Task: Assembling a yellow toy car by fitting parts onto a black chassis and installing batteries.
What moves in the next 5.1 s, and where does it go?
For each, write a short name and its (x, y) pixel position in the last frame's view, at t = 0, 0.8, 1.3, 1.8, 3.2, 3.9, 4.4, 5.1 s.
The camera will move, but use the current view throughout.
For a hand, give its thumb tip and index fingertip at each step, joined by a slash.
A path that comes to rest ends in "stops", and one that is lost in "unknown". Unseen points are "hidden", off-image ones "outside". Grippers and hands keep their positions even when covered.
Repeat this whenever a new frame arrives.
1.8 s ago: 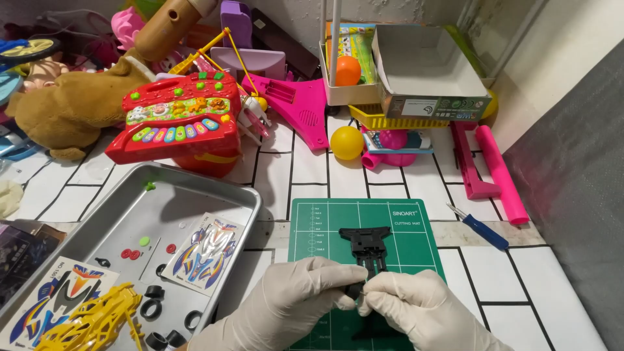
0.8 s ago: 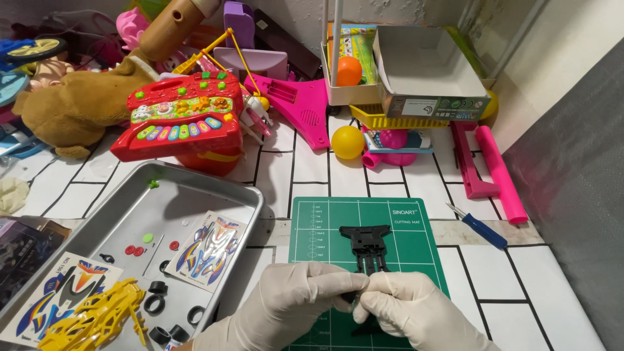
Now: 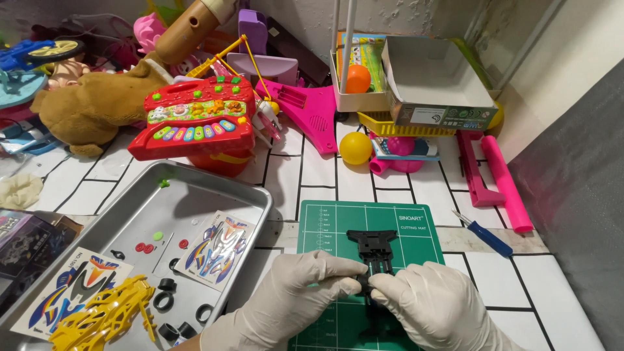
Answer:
black wheel hub with metal axle: (363, 284) (365, 290) (365, 292) (364, 284) (363, 289) (378, 276) (372, 284) (379, 279)
black rubber tire: (164, 301) (164, 301) (164, 301) (164, 301) (164, 301) (164, 301) (167, 294) (361, 270)
left hand: (358, 288)/(361, 267) (362, 289)/(370, 274) (364, 292)/(370, 278) (364, 296)/(372, 269) (366, 304)/(375, 279) (344, 271)/(329, 251) (180, 318)/(147, 303) (364, 282)/(372, 263)
right hand: (377, 290)/(375, 271) (378, 290)/(374, 280) (380, 290)/(374, 277) (379, 290)/(376, 278) (374, 298)/(370, 284) (389, 279)/(382, 263) (385, 283)/(376, 269) (393, 280)/(384, 267)

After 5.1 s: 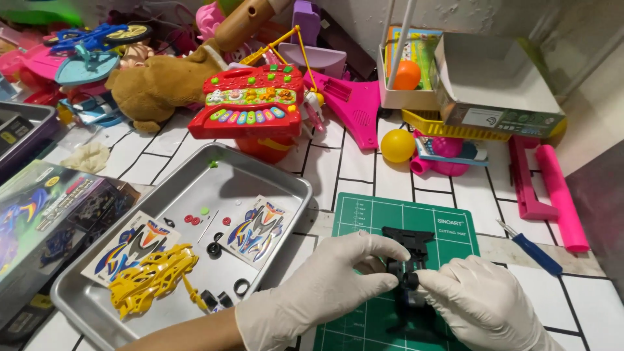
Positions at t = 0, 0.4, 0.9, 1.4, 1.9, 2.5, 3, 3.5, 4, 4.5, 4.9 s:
black wheel hub with metal axle: (411, 280) (406, 282) (402, 287) (400, 289) (398, 287) (396, 286) stops
black rubber tire: (394, 268) (391, 275) (394, 286) (391, 286) (390, 283) (391, 284) stops
left hand: (396, 281)/(407, 262) (389, 290)/(394, 267) (388, 299)/(402, 272) (390, 302)/(399, 273) (387, 302)/(399, 268) (387, 300)/(393, 270) (387, 303)/(390, 272) (385, 311)/(385, 278) (388, 300)/(390, 271) stops
right hand: (426, 282)/(417, 269) (415, 286)/(409, 266) (410, 291)/(409, 285) (409, 292)/(410, 287) (408, 290)/(413, 290) (405, 289)/(405, 279) (406, 288)/(404, 283) (403, 292)/(400, 279) (404, 291)/(402, 285) (402, 291)/(404, 291) (400, 291)/(400, 283)

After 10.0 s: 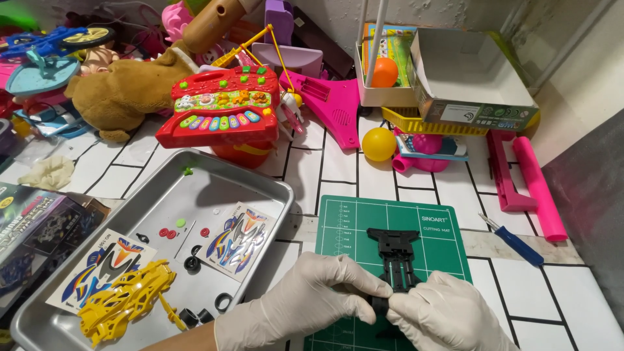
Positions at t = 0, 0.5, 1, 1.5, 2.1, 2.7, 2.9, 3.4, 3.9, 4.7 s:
left hand: (375, 323)/(383, 288) (383, 320)/(385, 290) (378, 322)/(387, 294) (379, 326)/(392, 303) (379, 316)/(392, 281) (380, 314)/(391, 283) (379, 314)/(392, 284) (380, 310)/(391, 289) (378, 310)/(392, 285) (378, 314)/(388, 291)

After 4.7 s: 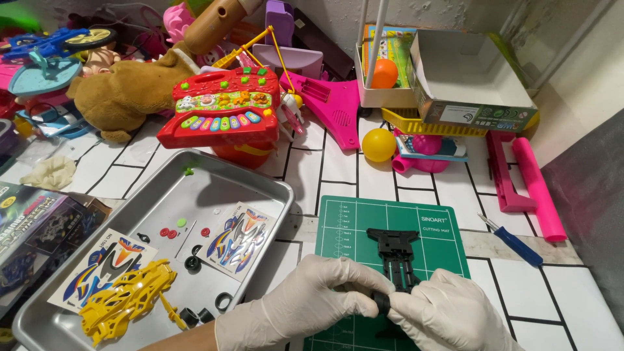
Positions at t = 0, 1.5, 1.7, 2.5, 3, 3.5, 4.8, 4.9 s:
black wheel hub with metal axle: (384, 301) (385, 298) (384, 297) (384, 299) (385, 300) (387, 304) (380, 329) (379, 329)
black rubber tire: (382, 301) (383, 298) (382, 297) (381, 299) (382, 300) (385, 304) (377, 329) (377, 329)
left hand: (379, 313)/(388, 290) (378, 304)/(386, 288) (385, 324)/(385, 284) (380, 317)/(386, 290) (382, 319)/(390, 291) (381, 314)/(393, 290) (375, 346)/(387, 319) (374, 345)/(386, 318)
right hand: (391, 307)/(390, 291) (391, 302)/(392, 289) (393, 294)/(392, 295) (392, 304)/(391, 290) (394, 301)/(388, 289) (398, 309)/(393, 291) (391, 327)/(395, 324) (388, 326)/(394, 326)

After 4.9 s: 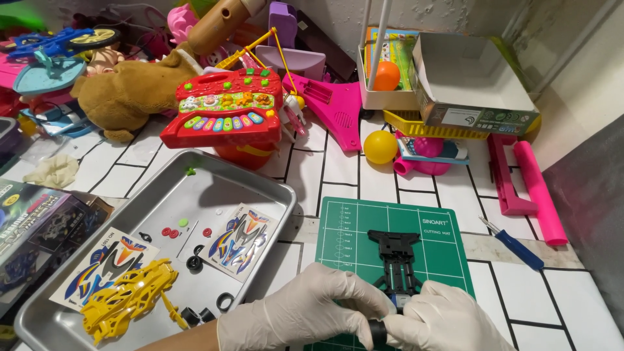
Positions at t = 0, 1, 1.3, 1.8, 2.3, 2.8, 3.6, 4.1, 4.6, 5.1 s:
black wheel hub with metal axle: (380, 331) (388, 296) (388, 291) (383, 296) (388, 295) (386, 292) (383, 299) (383, 288) (380, 303) (380, 285)
black rubber tire: (377, 331) (386, 296) (386, 291) (381, 296) (386, 295) (384, 292) (381, 299) (382, 288) (378, 303) (378, 285)
left hand: (375, 348)/(387, 321) (382, 319)/(388, 279) (383, 309)/(390, 274) (373, 312)/(376, 284) (384, 306)/(387, 279) (386, 309)/(393, 272) (386, 320)/(382, 292) (382, 307)/(389, 270) (379, 318)/(391, 293) (381, 303)/(386, 271)
right hand: (389, 329)/(395, 329) (398, 299)/(396, 293) (399, 302)/(399, 287) (394, 302)/(393, 291) (398, 301)/(399, 285) (398, 301)/(398, 286) (405, 297)/(395, 297) (398, 296)/(395, 285) (395, 312)/(388, 304) (395, 300)/(393, 277)

